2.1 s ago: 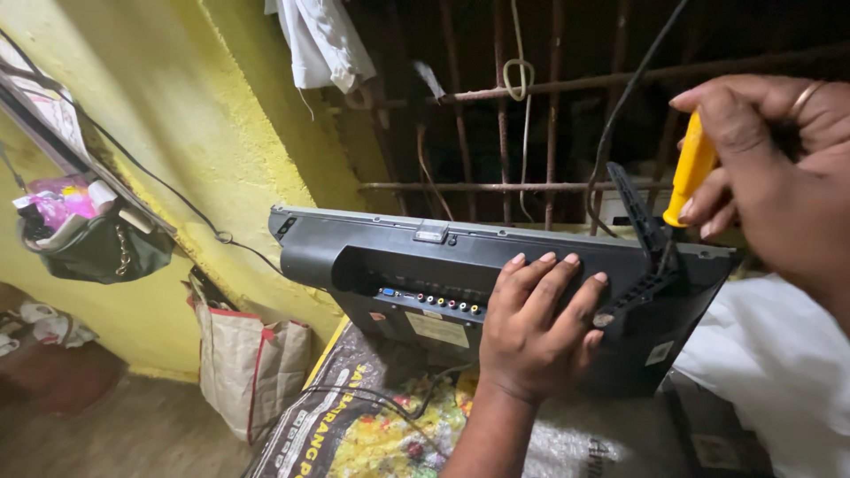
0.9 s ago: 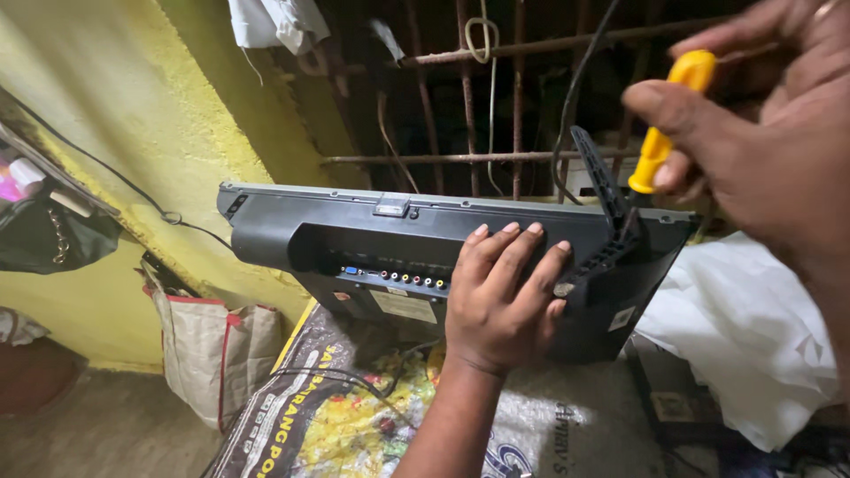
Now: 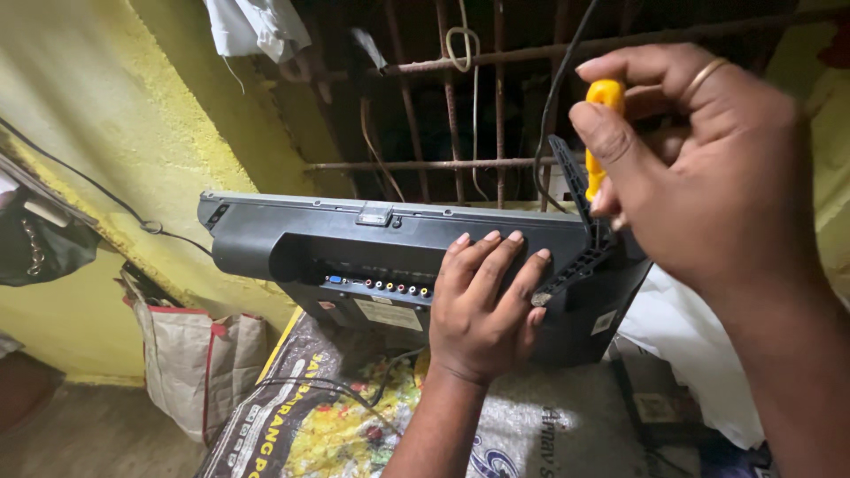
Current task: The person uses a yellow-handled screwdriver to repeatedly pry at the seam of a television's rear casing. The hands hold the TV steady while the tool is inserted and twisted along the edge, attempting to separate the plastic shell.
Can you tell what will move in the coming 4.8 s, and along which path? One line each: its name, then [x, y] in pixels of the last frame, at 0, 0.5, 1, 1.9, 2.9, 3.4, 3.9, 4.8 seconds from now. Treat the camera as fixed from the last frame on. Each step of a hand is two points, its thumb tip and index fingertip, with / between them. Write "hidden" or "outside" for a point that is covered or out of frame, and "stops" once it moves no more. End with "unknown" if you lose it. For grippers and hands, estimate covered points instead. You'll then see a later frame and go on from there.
yellow-handled screwdriver: [596, 165] [607, 168] [601, 164] [612, 163] [622, 154] [623, 157] [629, 151] [594, 163]
right hand: [581, 115]/[590, 80] [579, 109]/[615, 71] [591, 103]/[583, 83] [590, 105]/[608, 82] [633, 91]/[620, 63] [595, 123]/[630, 68] [621, 96]/[635, 71] [572, 102]/[607, 77]

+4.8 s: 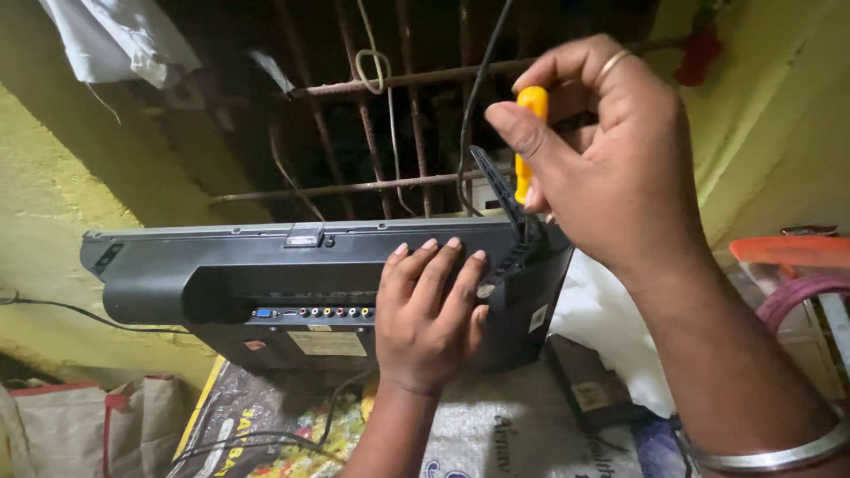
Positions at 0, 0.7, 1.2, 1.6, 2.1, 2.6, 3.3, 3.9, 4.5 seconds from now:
right hand: [501, 112]/[526, 91] [518, 124]/[551, 87] [521, 116]/[541, 94] [532, 109]/[529, 99] [510, 115]/[547, 103] [530, 117]/[527, 98] [532, 108]/[523, 97] [523, 118]/[521, 99] [521, 110]/[512, 94]

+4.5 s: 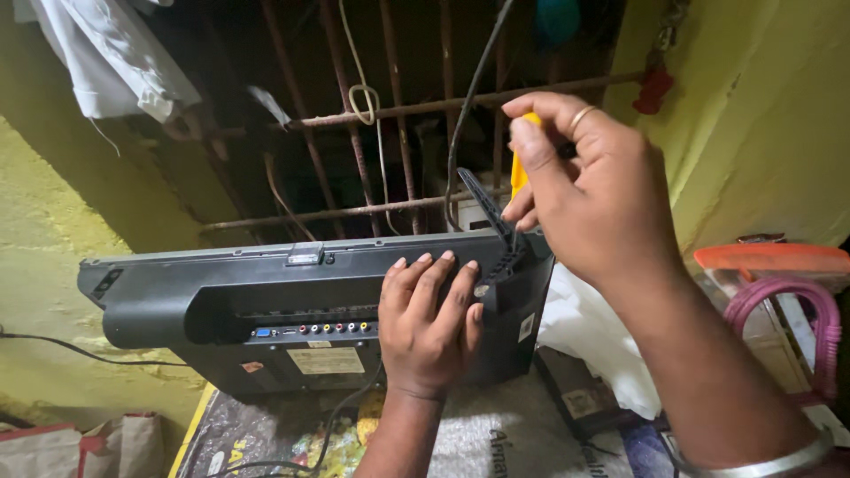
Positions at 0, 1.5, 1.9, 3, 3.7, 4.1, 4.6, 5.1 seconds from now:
right hand: [516, 130]/[507, 117] [518, 136]/[513, 127] [507, 135]/[519, 120] [504, 145]/[502, 120] [518, 129]/[508, 114] [487, 136]/[504, 110] [505, 136]/[504, 118] [533, 125]/[515, 111]

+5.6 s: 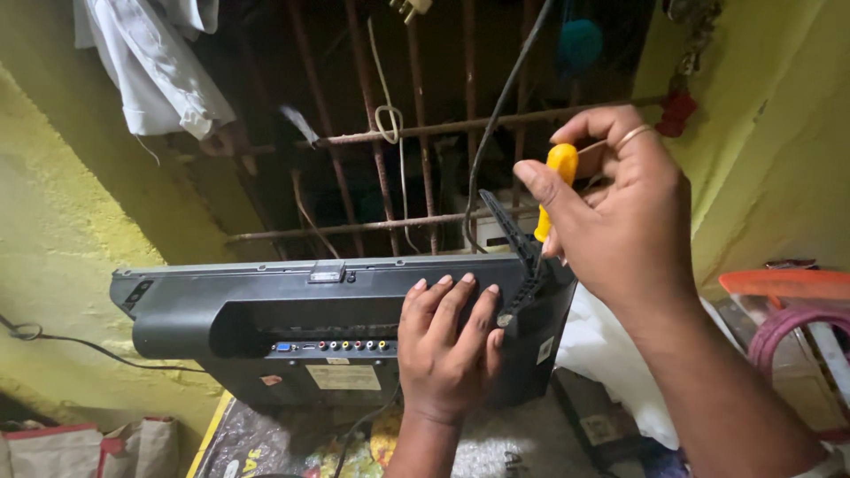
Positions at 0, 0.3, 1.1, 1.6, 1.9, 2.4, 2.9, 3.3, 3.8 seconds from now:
yellow-handled screwdriver: [549, 212] [551, 209] [558, 209] [557, 220] [566, 209] [568, 213] [568, 213] [564, 207] [558, 212]
right hand: [529, 165]/[560, 144] [565, 155]/[541, 145] [580, 149]/[550, 144] [539, 166]/[564, 155] [576, 160]/[558, 150] [553, 172]/[563, 159] [570, 167]/[580, 153] [565, 155]/[562, 138] [546, 163]/[573, 143]

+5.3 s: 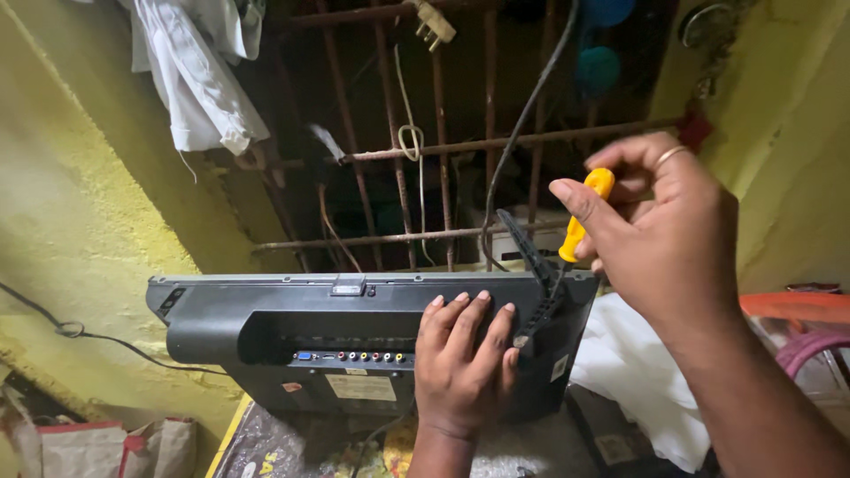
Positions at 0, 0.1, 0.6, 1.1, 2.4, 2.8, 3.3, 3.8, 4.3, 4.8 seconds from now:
yellow-handled screwdriver: [576, 231] [576, 233] [571, 226] [564, 229] [561, 229] [557, 225] [567, 219] [559, 227] [568, 228] [561, 219]
right hand: [566, 185]/[593, 171] [563, 189]/[575, 175] [559, 175]/[587, 164] [570, 184]/[564, 171] [552, 190]/[556, 173] [555, 181]/[558, 174] [572, 174]/[563, 155] [541, 189]/[551, 168] [558, 183]/[584, 176] [571, 181]/[554, 166]

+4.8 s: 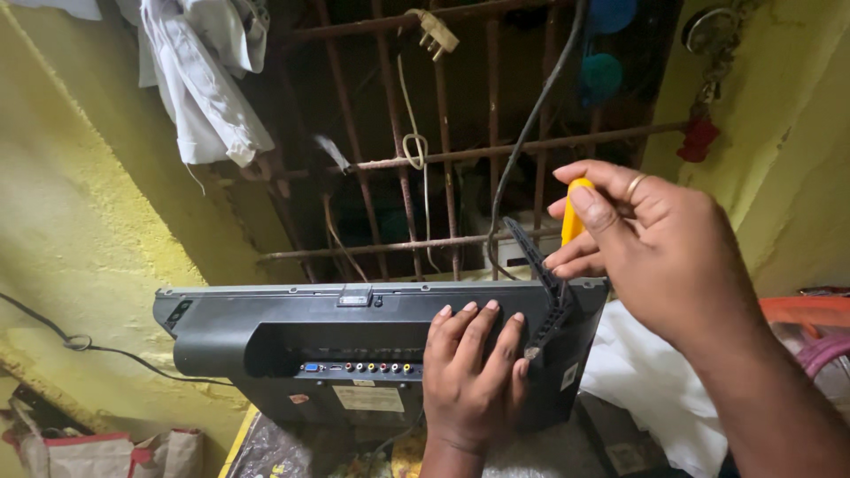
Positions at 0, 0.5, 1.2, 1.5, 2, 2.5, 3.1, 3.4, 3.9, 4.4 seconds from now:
right hand: [581, 194]/[563, 178] [561, 199]/[563, 175] [576, 204]/[584, 180] [591, 192]/[562, 184] [568, 197]/[573, 182] [558, 202]/[579, 186] [565, 209]/[560, 178] [553, 208]/[580, 191] [569, 202]/[568, 185] [585, 193]/[577, 179]

